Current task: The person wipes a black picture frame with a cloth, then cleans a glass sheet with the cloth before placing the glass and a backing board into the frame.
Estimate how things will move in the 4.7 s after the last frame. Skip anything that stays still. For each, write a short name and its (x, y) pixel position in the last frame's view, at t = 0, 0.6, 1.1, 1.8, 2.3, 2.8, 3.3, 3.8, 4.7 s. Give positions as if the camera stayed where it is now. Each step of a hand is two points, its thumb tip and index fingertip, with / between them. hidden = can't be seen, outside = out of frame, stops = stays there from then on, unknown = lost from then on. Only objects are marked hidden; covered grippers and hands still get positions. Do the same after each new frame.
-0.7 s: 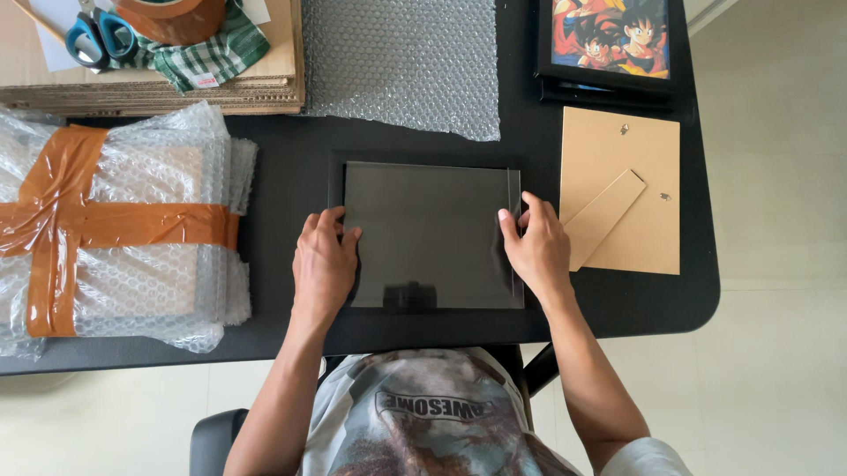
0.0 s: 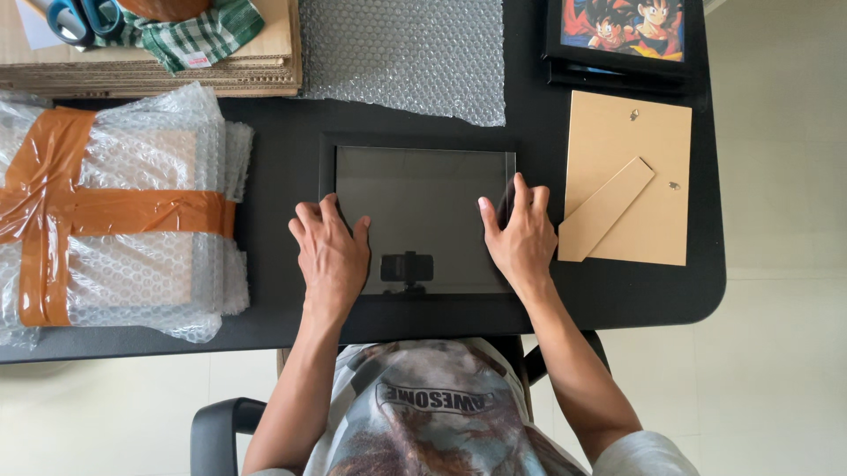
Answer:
clear glass sheet: (425, 221) (421, 217) (418, 213) (415, 216) (424, 217) (605, 173) (829, 158) (470, 211) (434, 242)
black picture frame: (421, 219) (421, 219) (421, 219) (421, 219) (421, 219) (430, 230) (483, 254) (421, 220) (433, 240)
left hand: (364, 224)/(333, 203) (359, 226)/(323, 200) (353, 221)/(324, 199) (355, 220)/(323, 195) (345, 209)/(315, 199) (358, 216)/(336, 192) (396, 299)/(420, 292) (336, 276)/(353, 273) (355, 246)/(338, 229)
right hand: (483, 201)/(517, 182) (477, 198)/(513, 178) (543, 184)/(531, 176) (504, 222)/(510, 210) (516, 222)/(533, 207) (671, 196)/(674, 176) (796, 190)/(810, 162) (572, 190)/(575, 170) (519, 241)/(533, 216)

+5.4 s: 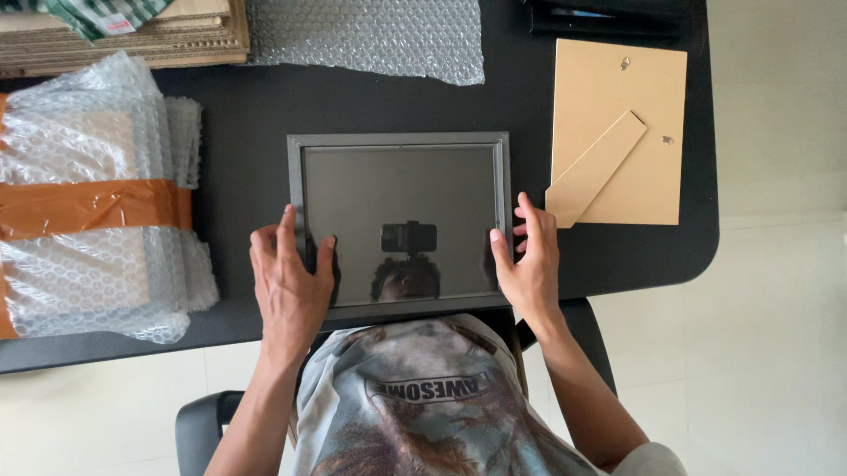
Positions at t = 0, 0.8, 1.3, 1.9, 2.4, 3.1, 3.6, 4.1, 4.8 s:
clear glass sheet: (401, 225) (364, 195) (364, 195) (364, 195) (364, 195) hidden hidden hidden hidden
black picture frame: (401, 225) (382, 202) (382, 202) (382, 202) (390, 196) (386, 201) (394, 202) (401, 193) (420, 189)
tan backing board with stand: (618, 132) (619, 139) (650, 161) (448, 171) (472, 236) (388, 200) (396, 203) (406, 194) (424, 188)
left hand: (328, 244)/(292, 213) (558, 220)/(554, 174) (588, 227)/(549, 175) (303, 235)/(257, 214) (338, 236)/(272, 209) (312, 230)/(274, 204) (326, 238)/(286, 205) (327, 219)/(285, 195) (338, 192)/(303, 185)
right hand: (496, 233)/(523, 195) (668, 168)/(697, 167) (724, 158)/(719, 174) (488, 110)/(492, 114) (511, 170)/(500, 164) (398, 127)/(421, 125) (481, 193)/(506, 174) (500, 177)/(528, 152) (499, 173)/(526, 143)

